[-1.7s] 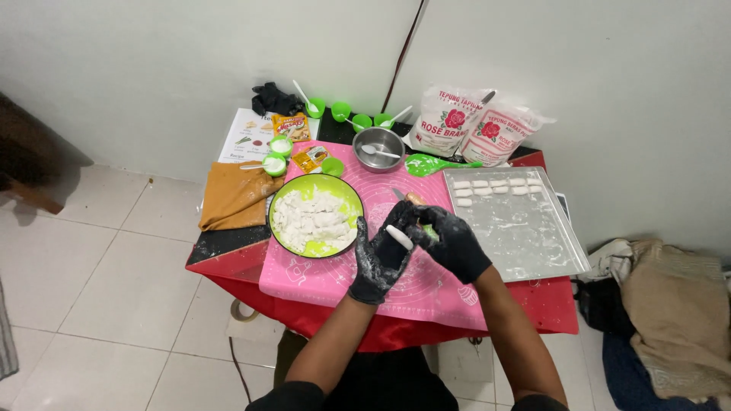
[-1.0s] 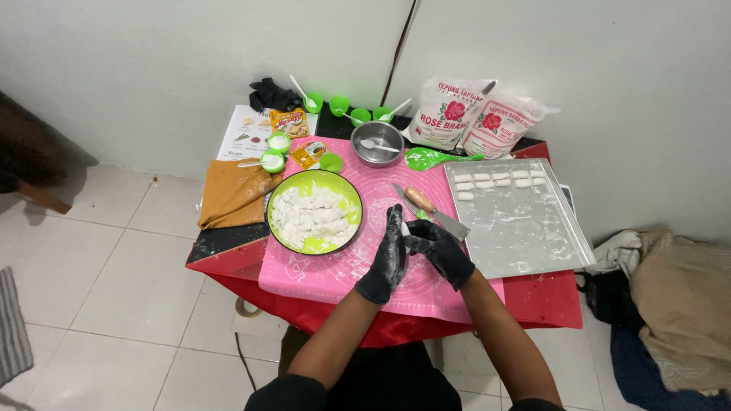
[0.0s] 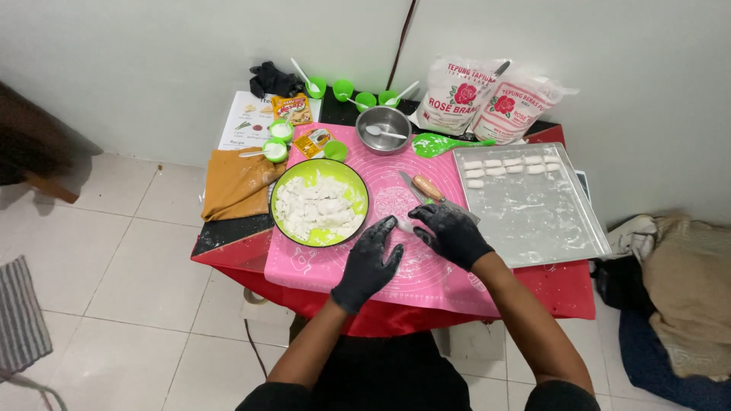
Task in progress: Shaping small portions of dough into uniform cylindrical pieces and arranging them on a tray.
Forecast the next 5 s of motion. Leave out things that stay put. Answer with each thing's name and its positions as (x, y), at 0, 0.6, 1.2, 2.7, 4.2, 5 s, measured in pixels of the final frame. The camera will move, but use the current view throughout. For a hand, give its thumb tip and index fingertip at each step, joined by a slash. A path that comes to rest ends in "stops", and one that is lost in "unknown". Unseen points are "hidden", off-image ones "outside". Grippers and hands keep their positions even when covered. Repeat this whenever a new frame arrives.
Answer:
small white dough piece: (404, 226) (412, 229) (409, 230) (411, 229) (353, 198) (394, 207)
wooden-handled cleaver: (441, 198) (427, 187) (457, 171) (420, 219) hidden hidden
left hand: (402, 246)/(397, 220) (403, 231)/(411, 219) (398, 236)/(405, 219) (402, 231)/(405, 224) (309, 207)/(304, 195) (388, 201)/(389, 187)
right hand: (413, 228)/(411, 215) (428, 195)/(428, 180) (447, 188)/(460, 147) (420, 229)/(417, 209) (349, 205)/(348, 190) (390, 224)/(400, 203)

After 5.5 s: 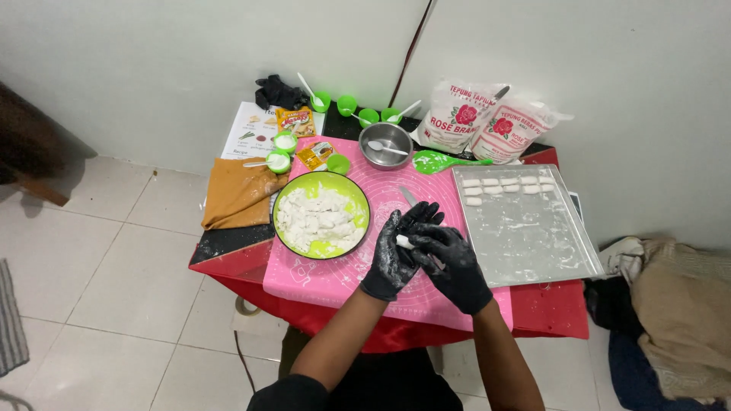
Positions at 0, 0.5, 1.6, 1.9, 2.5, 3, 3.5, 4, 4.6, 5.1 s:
small white dough piece: (404, 242) (396, 239) hidden hidden hidden (403, 252) (396, 258) (393, 251) hidden hidden
left hand: (398, 208)/(426, 200) (389, 211)/(410, 203) (380, 209)/(412, 196) (381, 207)/(412, 200) (382, 210)/(416, 208) (390, 212)/(423, 214) (382, 216)/(414, 210) (381, 214)/(408, 208) (375, 246)/(369, 201) (368, 243)/(364, 200)
right hand: (413, 251)/(414, 237) (430, 239)/(432, 223) (397, 252)/(401, 238) (396, 247)/(400, 238) (401, 258)/(393, 245) (405, 258)/(403, 247) (399, 265)/(399, 255) (397, 249)/(391, 231) (376, 234)/(370, 195) (379, 222)/(375, 182)

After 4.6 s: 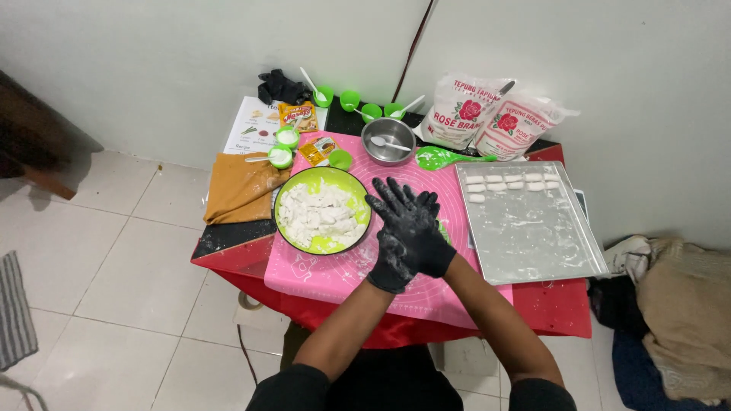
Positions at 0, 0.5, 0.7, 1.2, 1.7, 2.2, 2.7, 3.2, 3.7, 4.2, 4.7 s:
small white dough piece: hidden hidden hidden hidden hidden hidden hidden (405, 235) (396, 233) (391, 232) (390, 229)
left hand: (376, 242)/(370, 197) (369, 239)/(365, 196) (367, 241)/(363, 197) (368, 240)/(369, 192) (367, 242)/(370, 192) (371, 219)/(374, 182) (359, 236)/(362, 188) (374, 205)/(413, 198) (376, 206)/(402, 201) (385, 210)/(400, 196) (386, 209)/(393, 193)
right hand: (377, 230)/(372, 191) (381, 218)/(377, 178) (383, 212)/(381, 172) (375, 220)/(380, 176) (378, 216)/(383, 175) (377, 212)/(386, 170) (370, 209)/(382, 167) (394, 187)/(405, 151) (396, 216)/(391, 192) (405, 230)/(400, 214) (395, 241)/(393, 224)

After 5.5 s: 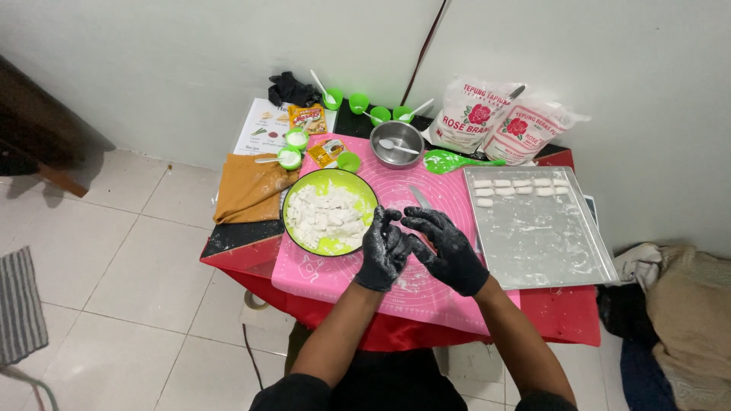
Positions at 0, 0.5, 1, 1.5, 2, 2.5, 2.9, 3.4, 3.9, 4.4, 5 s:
small white dough piece: (394, 225) (396, 226) (402, 236) (404, 239) (426, 214) (436, 215) (437, 209) (438, 202) stops
left hand: (377, 209)/(400, 212) (393, 212)/(406, 195) (406, 219)/(408, 192) (395, 210)/(418, 194) (375, 205)/(403, 195) (369, 222)/(392, 204) (393, 247)/(411, 236) (400, 254)/(415, 254) (398, 259)/(414, 260) stops
right hand: (409, 238)/(403, 222) (408, 238)/(405, 221) (410, 239)/(409, 218) (404, 251)/(402, 236) (427, 216)/(420, 197) (441, 193)/(431, 202) (446, 189)/(443, 219) (439, 190)/(432, 187) (457, 179)/(447, 204) (441, 194)/(433, 193) (455, 186)/(456, 217)

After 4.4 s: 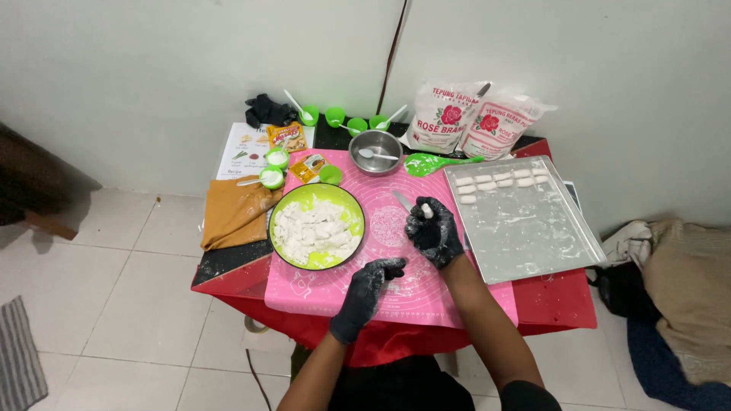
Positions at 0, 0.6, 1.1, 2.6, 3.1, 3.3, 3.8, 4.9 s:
small white dough piece: (426, 210) (426, 208) (426, 206) (419, 207) (405, 203) (406, 208) (386, 244) hidden
left hand: (387, 267)/(405, 267) (390, 269)/(407, 269) (386, 270)/(406, 271) (389, 271)/(407, 272) (387, 270)/(406, 270) (387, 270)/(405, 268) (378, 224)/(395, 226) (414, 202)/(426, 197)
right hand: (423, 199)/(415, 199) (436, 190)/(440, 220) (429, 195)/(422, 193) (425, 190)/(420, 203) (409, 202)/(406, 192) (409, 203)/(403, 196) (380, 254)/(386, 239) (438, 213)/(442, 198)

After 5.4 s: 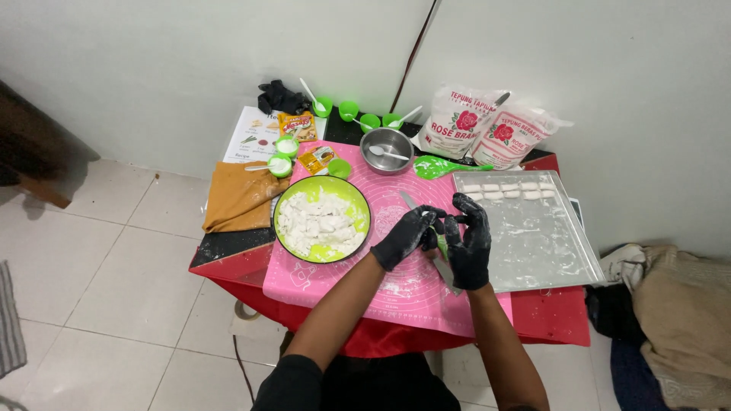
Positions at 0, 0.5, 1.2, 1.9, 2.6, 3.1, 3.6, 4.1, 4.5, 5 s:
left hand: (435, 214)/(443, 212) (424, 204)/(432, 210) (420, 204)/(432, 200) (430, 216)/(434, 206) (415, 197)/(426, 208) (420, 204)/(432, 200) (425, 208)/(433, 190) (394, 192)/(417, 197) (399, 190)/(435, 192) (402, 190)/(437, 195)
right hand: (451, 217)/(460, 202) (447, 217)/(456, 201) (449, 215)/(457, 199) (453, 215)/(461, 199) (454, 215)/(462, 200) (454, 215)/(459, 199) (450, 217)/(457, 203) (440, 218)/(445, 206) (412, 229)/(414, 213) (444, 213)/(444, 207)

